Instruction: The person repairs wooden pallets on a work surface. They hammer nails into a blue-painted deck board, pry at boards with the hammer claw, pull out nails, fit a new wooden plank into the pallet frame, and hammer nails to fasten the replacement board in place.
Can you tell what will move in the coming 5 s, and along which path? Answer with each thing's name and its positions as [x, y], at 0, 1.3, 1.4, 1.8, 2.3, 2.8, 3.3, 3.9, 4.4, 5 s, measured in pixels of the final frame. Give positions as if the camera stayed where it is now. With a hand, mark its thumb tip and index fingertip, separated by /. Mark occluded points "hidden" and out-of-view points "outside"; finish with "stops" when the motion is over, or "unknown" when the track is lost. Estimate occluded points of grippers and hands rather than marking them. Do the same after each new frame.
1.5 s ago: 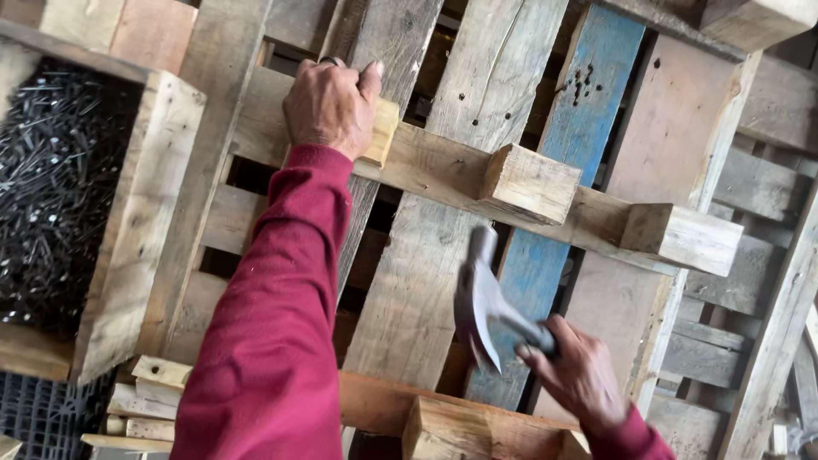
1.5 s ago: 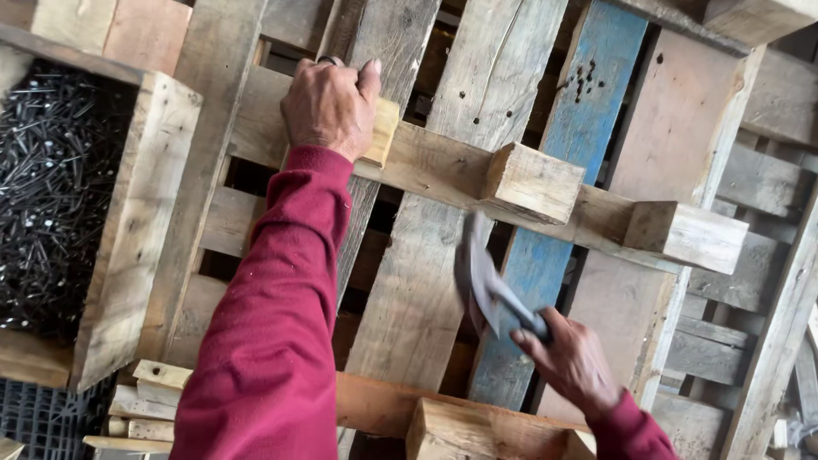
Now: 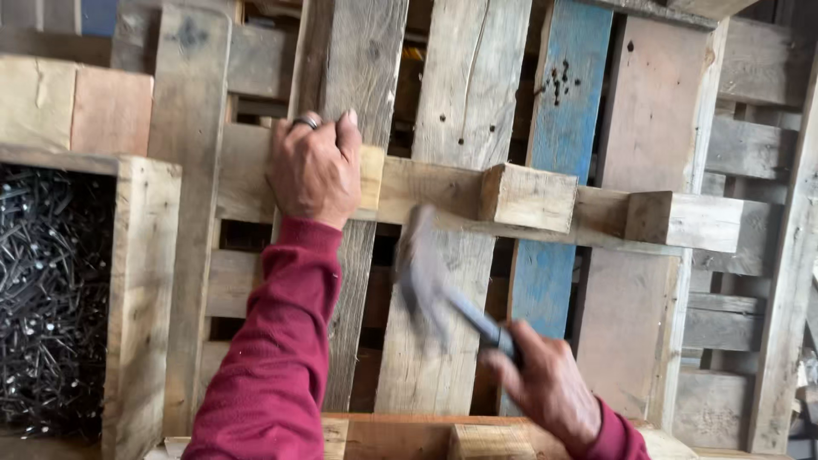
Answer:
claw hammer: [467, 310] [489, 268] [492, 287] [578, 366] [767, 256] [761, 300] [625, 315] [627, 307] [707, 284] [727, 290]
left hand: [353, 114]/[339, 139] [347, 100]/[328, 129] [348, 103]/[332, 136] [474, 132]/[473, 138] [519, 148]/[510, 132] [517, 149]/[505, 122] [507, 149]/[500, 117] [508, 143]/[500, 118] [505, 150]/[497, 133] [540, 150]/[524, 143]
right hand: [481, 348]/[501, 333] [496, 305]/[491, 323] [497, 328]/[500, 323] [591, 418]/[577, 429] [739, 324]/[684, 334] [654, 337]/[636, 340] [623, 332]/[622, 367] [645, 340]/[636, 366] [716, 291]/[731, 338] [748, 336]/[719, 357]

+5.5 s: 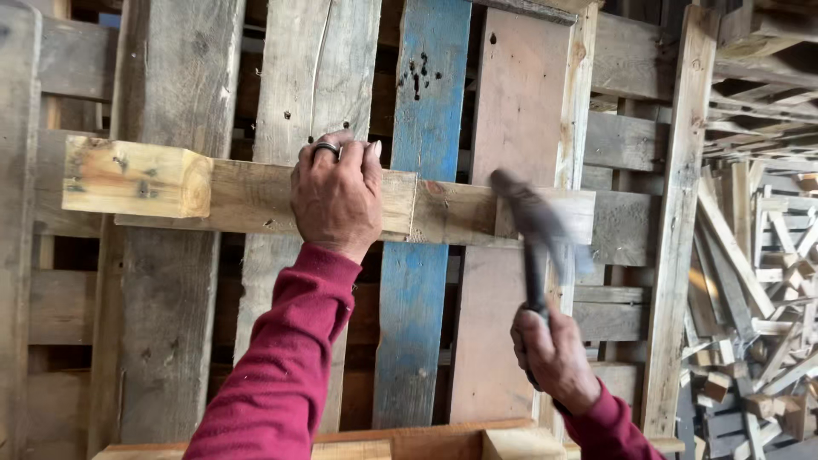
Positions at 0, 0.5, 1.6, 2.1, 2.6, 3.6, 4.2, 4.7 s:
claw hammer: [534, 275] [638, 242] [545, 329] [543, 307] [557, 424] outside outside outside
left hand: [377, 146]/[363, 158] [376, 152]/[363, 159] [380, 143]/[362, 151] [380, 135]/[363, 150] [359, 220]/[345, 212] [346, 415]/[333, 428] [349, 417]/[337, 427] [354, 430]/[341, 438]
right hand: [533, 304]/[528, 324] [590, 334]/[570, 334] [545, 342]/[552, 383] [552, 332]/[555, 364] outside outside outside outside

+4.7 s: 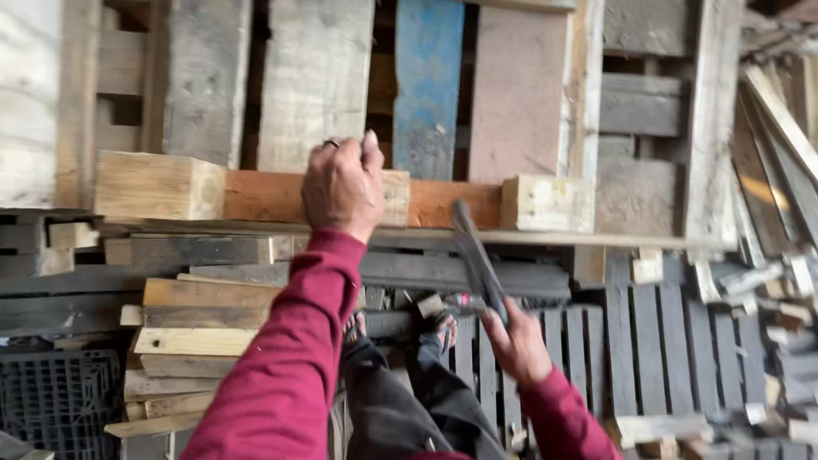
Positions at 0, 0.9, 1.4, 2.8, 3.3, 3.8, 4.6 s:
claw hammer: [486, 279] [483, 338] [522, 289] [460, 288] [475, 291] [455, 292] [252, 357]
left hand: [373, 135]/[362, 162] [376, 142]/[363, 170] [374, 142]/[362, 175] [371, 134]/[365, 145] [364, 139]/[357, 149] [367, 135]/[362, 145] [177, 93]/[185, 117]
right hand: [490, 312]/[496, 311] [515, 355]/[529, 347] [525, 317]/[544, 324] [460, 311]/[452, 335] [497, 308]/[465, 341] [464, 308]/[434, 345] [311, 394]/[334, 354]

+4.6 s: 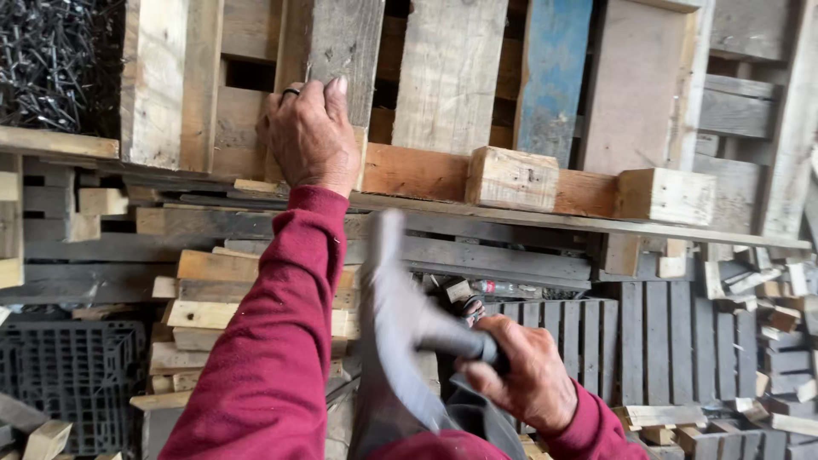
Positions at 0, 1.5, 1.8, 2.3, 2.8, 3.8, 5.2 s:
claw hammer: [441, 335] [465, 261] [437, 355] [474, 265] [448, 227] [524, 57] hidden
left hand: [338, 74]/[331, 98] [345, 85]/[340, 88] [340, 85]/[337, 79] [340, 83]/[339, 77] [333, 82]/[331, 88] [373, 82]/[367, 71] [308, 284]/[302, 290]
right hand: [474, 371]/[487, 335] [463, 290]/[463, 308] [460, 338]/[479, 312] [458, 309]/[451, 295] [458, 258]/[456, 280] [482, 134]/[465, 100] [286, 287]/[285, 276]

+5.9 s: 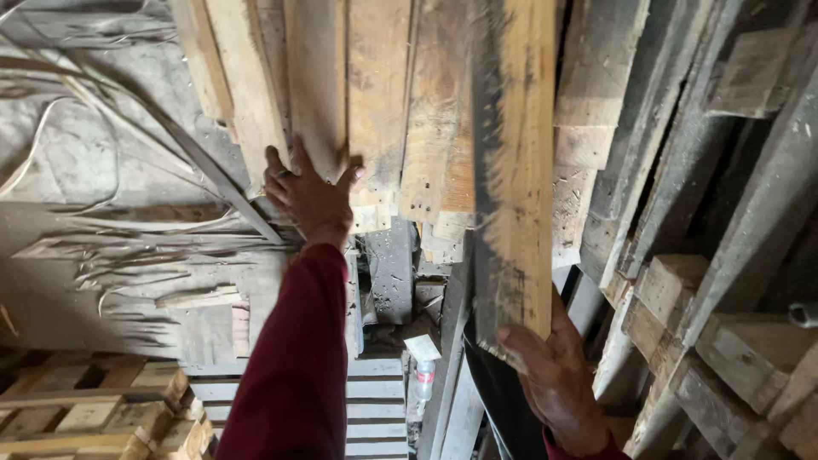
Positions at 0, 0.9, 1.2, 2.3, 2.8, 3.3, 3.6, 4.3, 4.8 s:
yellowish plank with dark stain: [514, 179] [516, 189] [477, 211] outside outside [693, 352] [749, 368] [675, 444] [554, 318]
smooth brown plank: [380, 96] [404, 123] [429, 195] [612, 266] [677, 310] [655, 348] [691, 366] [645, 440] [508, 325]
weathered plank with dark patches: [435, 115] [435, 115] [435, 115] [435, 115] [497, 151] [539, 272] [594, 267] [574, 350] [488, 232]
left hand: [383, 143]/[288, 98] [456, 230]/[383, 117] [444, 249]/[416, 204] [563, 446]/[545, 366] [501, 252]/[467, 243] [631, 424]/[553, 327] outside/[609, 317] outside/[574, 393] [468, 438]/[444, 371]
right hand: [503, 323]/[502, 263] [492, 311]/[507, 230] [470, 296]/[473, 222] [558, 380]/[527, 337] [654, 324]/[578, 293] [731, 347]/[568, 276] [794, 386]/[605, 300] outside/[548, 400] [521, 440]/[471, 403]

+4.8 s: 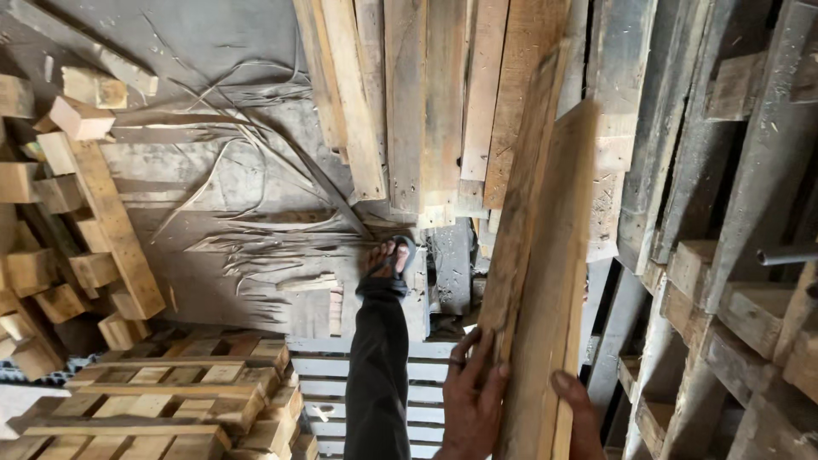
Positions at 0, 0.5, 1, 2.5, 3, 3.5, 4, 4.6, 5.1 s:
yellowish plank with dark stain: [578, 275] [573, 213] [567, 235] hidden hidden hidden hidden hidden hidden
smooth brown plank: [543, 281] [553, 237] [531, 252] hidden outside hidden outside hidden hidden
weathered plank with dark patches: [524, 211] [498, 152] [498, 152] hidden hidden hidden hidden hidden hidden
pale plank with nail holes: [354, 96] [359, 119] [341, 102] hidden hidden hidden hidden hidden hidden
left hand: [512, 339]/[496, 303] [395, 144]/[335, 136] [382, 153]/[352, 148] unknown
right hand: [553, 356]/[518, 344] [544, 310]/[512, 291] [541, 282]/[496, 281] unknown

